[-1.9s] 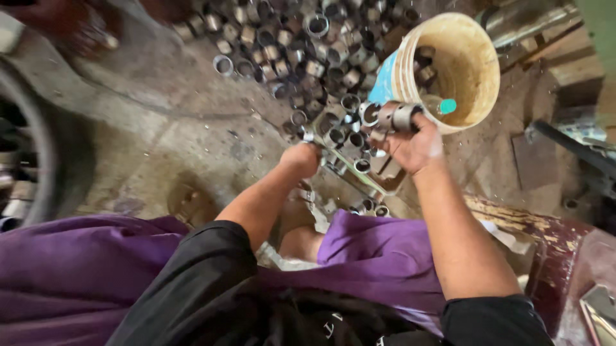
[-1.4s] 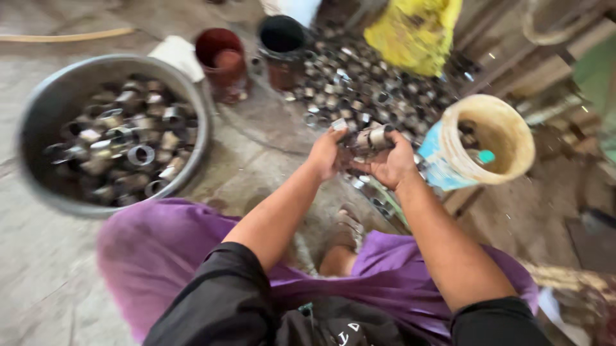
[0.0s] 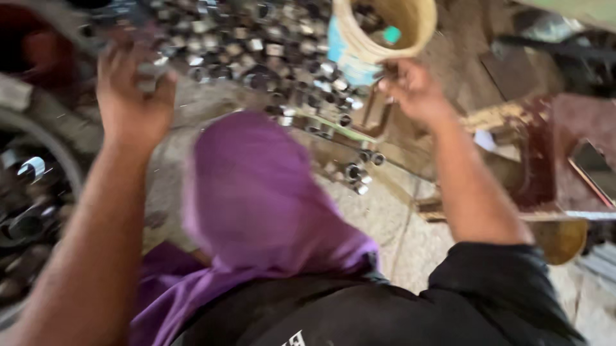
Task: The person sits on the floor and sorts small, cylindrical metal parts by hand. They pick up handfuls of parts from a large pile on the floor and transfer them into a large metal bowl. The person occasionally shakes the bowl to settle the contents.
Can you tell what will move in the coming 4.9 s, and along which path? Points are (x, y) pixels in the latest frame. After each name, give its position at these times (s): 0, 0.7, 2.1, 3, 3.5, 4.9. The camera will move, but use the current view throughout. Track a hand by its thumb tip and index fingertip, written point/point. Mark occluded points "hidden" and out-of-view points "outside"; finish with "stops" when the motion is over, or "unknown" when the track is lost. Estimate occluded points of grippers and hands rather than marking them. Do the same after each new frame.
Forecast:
handful of metal sleeves: (358, 171) (368, 169) (352, 168) (379, 165) (370, 74) (15, 117)
left hand: (166, 79)/(150, 53) (367, 161)/(364, 147) (360, 171)/(357, 155) (365, 165)/(363, 148) (347, 58)/(340, 41) outside
right hand: (382, 83)/(377, 62) (338, 184)/(361, 160) (319, 196)/(329, 174) (391, 160)/(374, 154) (391, 70)/(366, 48) (20, 101)/(36, 108)

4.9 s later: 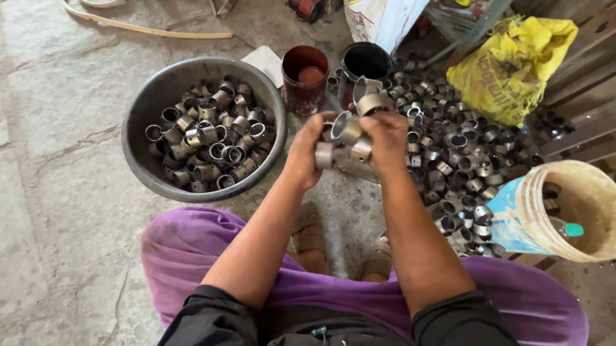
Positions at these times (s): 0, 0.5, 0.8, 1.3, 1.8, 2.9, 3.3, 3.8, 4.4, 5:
handful of metal sleeves: (360, 123) (399, 103) (394, 105) (342, 136) (272, 111) hidden hidden hidden hidden hidden
handful of metal sleeves: (329, 154) (294, 137) (244, 125) (293, 157) (220, 119) hidden hidden hidden hidden hidden
handful of metal sleeves: hidden hidden hidden hidden hidden (475, 305) (475, 305) (497, 332) (515, 337) outside
left hand: (318, 117)/(336, 114) (268, 124)/(298, 117) (218, 112)/(239, 108) (264, 142)/(301, 134) (196, 102)/(222, 96) (447, 153)/(443, 140) (495, 186)/(487, 179) (505, 270)/(506, 261) (500, 275)/(498, 265) (534, 231)/(539, 205)
right hand: (363, 118)/(360, 124) (420, 96)/(410, 108) (417, 102)/(408, 114) (356, 135)/(353, 138) (259, 108)/(253, 107) (426, 342)/(440, 335) (374, 301)/(404, 282) (424, 323)/(449, 344) (443, 314)/(438, 317) (582, 269)/(551, 246)

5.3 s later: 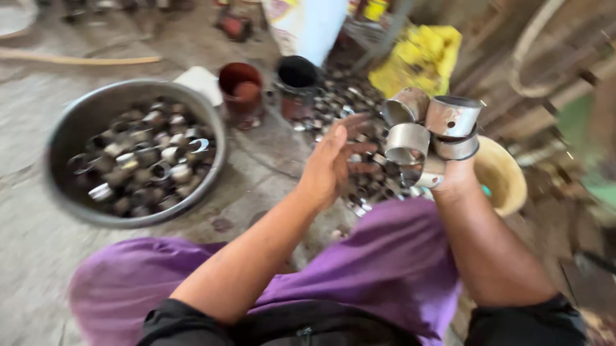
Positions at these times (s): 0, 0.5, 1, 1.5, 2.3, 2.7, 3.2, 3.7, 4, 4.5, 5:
handful of metal sleeves: (430, 135) (97, 154) hidden hidden hidden hidden hidden hidden hidden hidden hidden
handful of metal sleeves: hidden hidden hidden hidden hidden (358, 199) (358, 199) (358, 199) (361, 207) (360, 213) (365, 211)
left hand: (341, 129)/(363, 119) (305, 176)/(305, 170) (279, 196)/(271, 195) (332, 204)/(330, 194) (247, 154)/(213, 135) (299, 154)/(284, 132) (370, 219)/(375, 195) (357, 208)/(370, 200) (360, 210)/(374, 205) (357, 215)/(369, 218) (356, 209)/(372, 203)
right hand: (435, 106)/(405, 109) (165, 154)/(134, 127) (258, 159)/(257, 141) (363, 226)/(368, 214) (397, 216)/(399, 216) (359, 239)/(364, 239) (388, 230)/(387, 234) (386, 232)/(392, 241) (385, 239)/(396, 246) (377, 235)/(379, 234) (369, 240)/(371, 235)

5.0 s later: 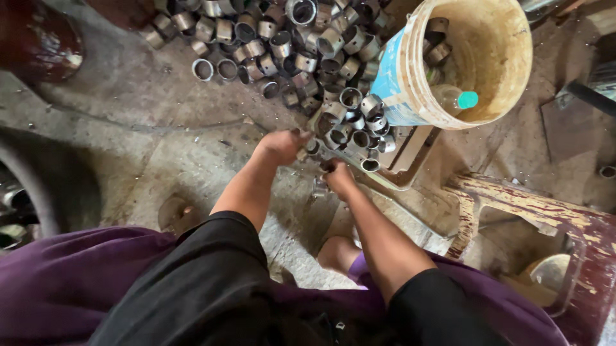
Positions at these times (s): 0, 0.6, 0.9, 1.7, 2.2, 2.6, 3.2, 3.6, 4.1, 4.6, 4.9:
handful of metal sleeves: (307, 145) (161, 109) outside hidden hidden hidden hidden hidden hidden hidden hidden
handful of metal sleeves: (325, 175) (256, 105) (71, 193) hidden hidden hidden hidden hidden hidden hidden hidden
handful of metal sleeves: hidden hidden hidden hidden (340, 139) (340, 139) (336, 133) (337, 133) (340, 144) (291, 170) (163, 215)
handful of metal sleeves: hidden hidden hidden hidden (377, 156) (377, 156) (374, 152) (388, 163) (412, 177) (375, 176) (291, 181)
left hand: (293, 149)/(312, 133) (129, 110)/(158, 103) outside outside (287, 179)/(290, 146) (284, 162)/(287, 151) (341, 150)/(319, 131) (335, 148)/(321, 134) (331, 143)/(334, 135) (290, 146)/(306, 154) (173, 182)/(197, 167)
right hand: (321, 175)/(322, 166) (268, 105)/(270, 87) (65, 195)/(37, 159) (263, 123)/(269, 111) (355, 172)/(388, 146) (345, 174)/(376, 145) (346, 167)/(373, 143) (382, 168)/(397, 151) (442, 181)/(417, 161) (411, 180)/(379, 148) (335, 174)/(285, 149)

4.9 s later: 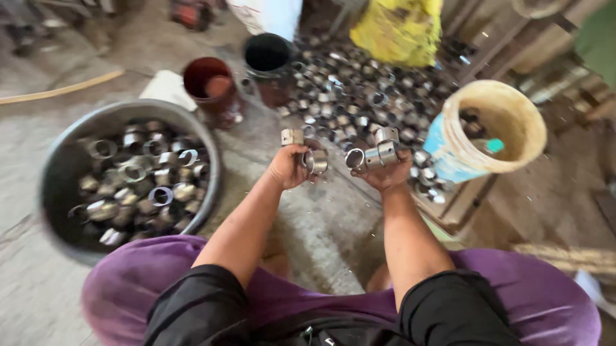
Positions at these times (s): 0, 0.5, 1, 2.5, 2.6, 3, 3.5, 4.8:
handful of metal sleeves: (305, 152) (246, 166) (224, 156) hidden hidden hidden hidden hidden
handful of metal sleeves: (374, 152) (292, 168) (317, 160) hidden hidden hidden hidden hidden
handful of metal sleeves: (319, 133) (319, 133) (319, 133) (319, 133) (319, 133) (319, 133) (312, 147) (279, 133)
handful of metal sleeves: hidden hidden hidden hidden hidden (349, 147) (349, 148) (313, 127)
left hand: (304, 150)/(318, 146) (242, 157)/(251, 152) (221, 145)/(231, 140) (286, 167)/(284, 151) (296, 155)/(292, 133) (316, 152)/(324, 133) (319, 157)/(314, 154) (269, 122)/(279, 126)
right hand: (402, 151)/(373, 135) (313, 159)/(289, 152) (336, 152)/(310, 143) (401, 170)/(402, 171) (388, 174)/(389, 174) (346, 168)/(348, 164) (343, 153)/(330, 142) (316, 138)/(315, 129)

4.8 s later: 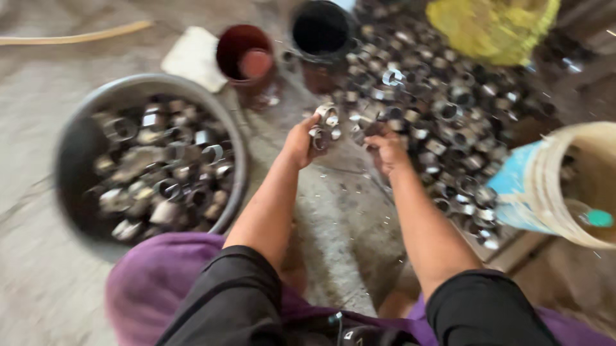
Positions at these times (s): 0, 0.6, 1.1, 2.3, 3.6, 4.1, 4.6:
handful of metal sleeves: hidden hidden hidden (412, 189) (406, 165) (210, 139) hidden
handful of metal sleeves: hidden hidden (486, 188) (472, 179) (491, 150) (257, 131) hidden
left hand: (316, 115)/(327, 120) (126, 136)/(101, 138) (307, 122)/(304, 102) (403, 196)/(413, 176) (398, 159)/(405, 162) (201, 133)/(212, 130) (140, 134)/(126, 131)
right hand: (367, 140)/(367, 128) (215, 137)/(203, 116) (402, 185)/(404, 182) (468, 203)/(455, 182) (513, 136)/(490, 131) (253, 114)/(249, 109) (305, 128)/(310, 120)

